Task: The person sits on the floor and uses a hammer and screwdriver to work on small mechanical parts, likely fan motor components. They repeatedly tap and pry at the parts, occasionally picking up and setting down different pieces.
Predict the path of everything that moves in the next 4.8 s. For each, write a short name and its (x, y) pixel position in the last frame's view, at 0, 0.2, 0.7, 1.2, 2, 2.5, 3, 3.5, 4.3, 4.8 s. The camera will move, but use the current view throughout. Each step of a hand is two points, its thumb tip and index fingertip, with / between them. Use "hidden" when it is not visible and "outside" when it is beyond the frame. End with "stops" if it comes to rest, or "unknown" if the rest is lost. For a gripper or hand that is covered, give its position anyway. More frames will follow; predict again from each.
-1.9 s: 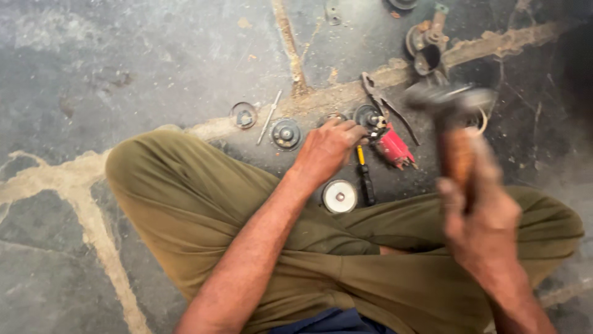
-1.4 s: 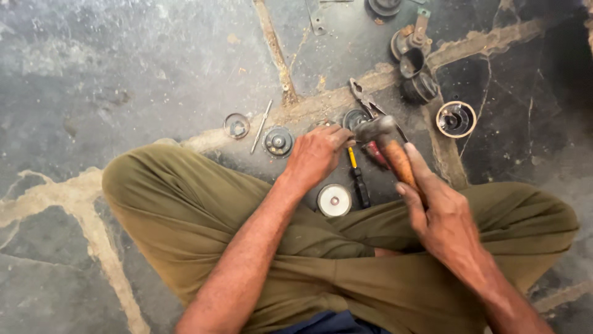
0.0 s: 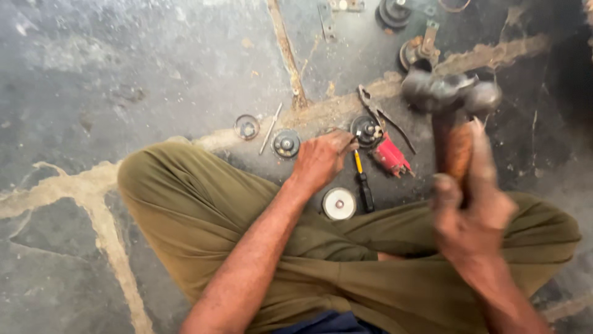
ball-peen hammer with wooden handle: (452, 144) (400, 145) (419, 148) (386, 106) (373, 128) (356, 143) (415, 129) (442, 153) (397, 163) (389, 162)
left hand: (354, 146)/(350, 141) (354, 145)/(349, 142) (354, 148)/(349, 142) (338, 153)/(352, 142) (333, 152)/(352, 137) (344, 156)/(358, 145) (354, 154)/(354, 148) stops
right hand: (431, 168)/(456, 124) (408, 174)/(420, 130) (411, 175)/(427, 142) (372, 131)/(392, 134) (377, 144)/(385, 128) (368, 151)/(370, 136) (386, 148)/(409, 133) (419, 180)/(442, 162) (411, 199)/(424, 163) (403, 185)/(414, 142)

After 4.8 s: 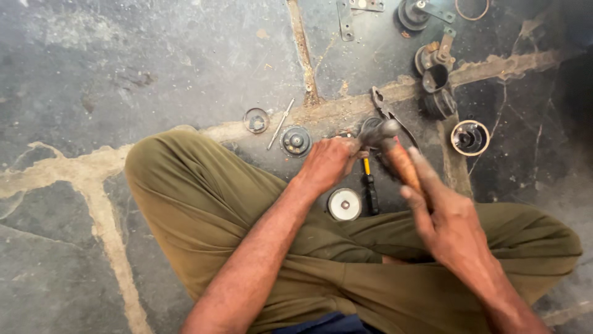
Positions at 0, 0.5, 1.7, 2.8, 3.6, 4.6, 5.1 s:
ball-peen hammer with wooden handle: (401, 164) (404, 153) (427, 149) (427, 149) (434, 119) (445, 194) (394, 176)
thin dark metal punch: (358, 148) (360, 144) (394, 142) (363, 155) (356, 151) (354, 149) (351, 148)
left hand: (361, 153)/(357, 149) (361, 153)/(354, 150) (344, 166)/(352, 132) (350, 162)/(358, 143) (356, 157)/(354, 150) (350, 156)/(350, 150) (352, 155)/(346, 150)
right hand: (416, 189)/(431, 146) (411, 178)/(424, 143) (405, 130)/(410, 132) (361, 158)/(365, 149) (431, 154)/(439, 136) (425, 218)/(454, 176) (406, 210)/(426, 166)

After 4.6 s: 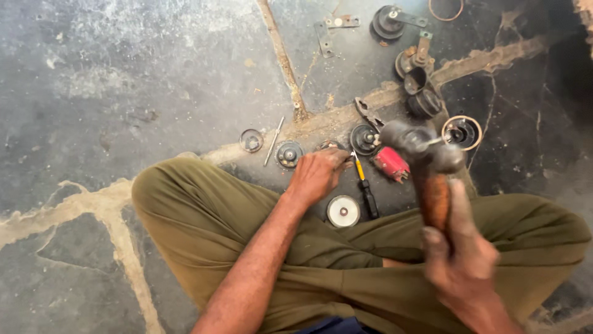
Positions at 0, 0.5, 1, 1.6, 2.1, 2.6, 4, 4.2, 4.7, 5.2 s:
ball-peen hammer with wooden handle: (433, 190) (381, 179) (395, 158) (365, 173) (413, 164) (370, 139) (427, 134) (380, 154) (365, 157) (418, 155)
right hand: (416, 216)/(437, 172) (398, 210)/(409, 165) (404, 195)/(414, 147) (388, 197)/(389, 155) (400, 198)/(412, 181) (363, 161)/(384, 143) (397, 148)/(429, 141) (376, 159)/(397, 152) (364, 163)/(381, 151) (394, 172)/(425, 160)

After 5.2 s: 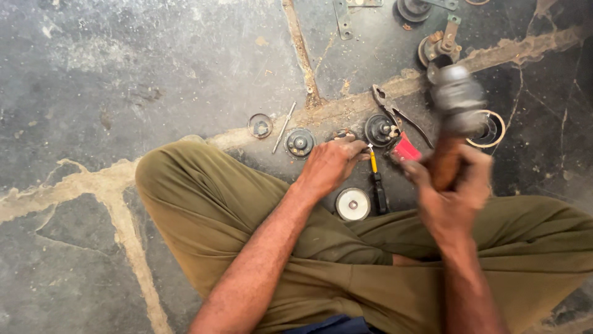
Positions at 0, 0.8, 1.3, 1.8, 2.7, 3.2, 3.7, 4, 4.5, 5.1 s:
ball-peen hammer with wooden handle: (448, 148) (453, 188) (399, 179) (396, 160) (428, 129) (428, 129) (428, 129) (428, 129) (422, 137) (468, 132)
thin dark metal punch: (366, 148) (364, 149) (360, 151) (361, 146) (422, 130) (372, 150) (361, 158) (367, 151) (368, 155) (370, 148)
round black housing with metal centre: (345, 139) (345, 139) (345, 139) (345, 139) (345, 151) (345, 145) (344, 139) stops
left hand: (367, 158)/(364, 147) (364, 157)/(363, 146) (362, 156)/(357, 149) (361, 157)/(358, 149) (332, 163)/(353, 130) (353, 177)/(345, 124) (351, 164)/(363, 147) (362, 160)/(363, 151) (365, 160)/(364, 152) (365, 156)/(363, 147)
right hand: (413, 164)/(450, 154) (422, 212)/(449, 171) (408, 200)/(433, 149) (406, 189)/(417, 142) (422, 120)/(412, 127) (382, 142)/(381, 142) (361, 162)/(365, 154) (402, 144)/(405, 126) (409, 137)/(426, 124) (466, 153)/(482, 130)

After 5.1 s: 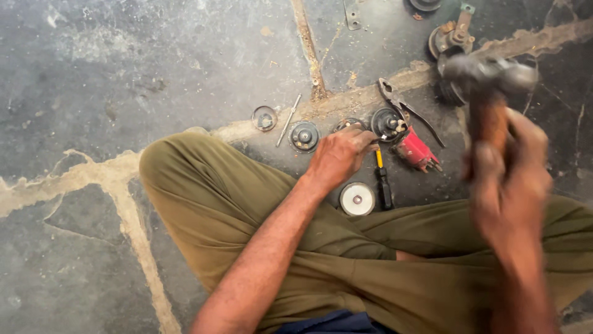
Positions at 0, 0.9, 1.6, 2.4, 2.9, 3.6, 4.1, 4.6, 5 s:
ball-peen hammer with wooden handle: (489, 121) (439, 173) (486, 162) (500, 172) (466, 153) (463, 143) (498, 151) (407, 113) (410, 117)
left hand: (373, 147)/(371, 139) (367, 149)/(365, 141) (375, 149)/(372, 139) (372, 145)/(369, 137) (372, 144)/(368, 135) (370, 143)/(368, 133) (370, 144)/(366, 134) (368, 147)/(368, 135) (359, 150)/(367, 133)
right hand: (480, 145)/(498, 121) (429, 192)/(428, 151) (467, 190)/(480, 153) (464, 201)/(488, 170) (438, 183)/(457, 144) (437, 167)/(451, 125) (443, 163)/(468, 119) (373, 133)/(399, 127) (377, 136)/(400, 126)

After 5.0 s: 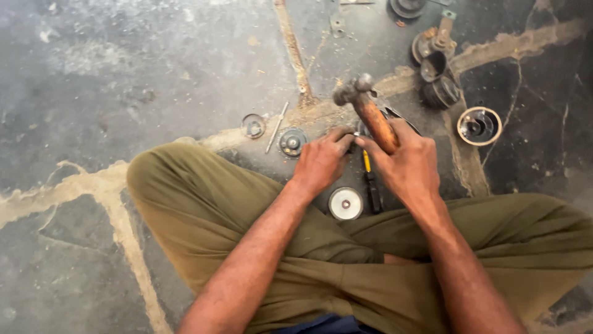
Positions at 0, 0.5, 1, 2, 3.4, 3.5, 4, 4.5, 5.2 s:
ball-peen hammer with wooden handle: (374, 122) (358, 129) (407, 138) (368, 125) (436, 158) (410, 153) (384, 148) (397, 143) (384, 140)
thin dark metal punch: (354, 136) (365, 145) (376, 154) (352, 137) (358, 134) (359, 136) (358, 137) (358, 133) (352, 137)
left hand: (346, 154)/(353, 137) (345, 152)/(347, 143) (353, 151)/(354, 140) (355, 142)/(351, 138) stops
right hand: (359, 140)/(382, 130) (352, 138)/(367, 131) (405, 157)/(418, 152) (355, 143)/(375, 122) (416, 175)/(452, 131) (395, 176)/(411, 130) (387, 167)/(396, 123) (400, 164)/(416, 116) (388, 163)/(398, 120)

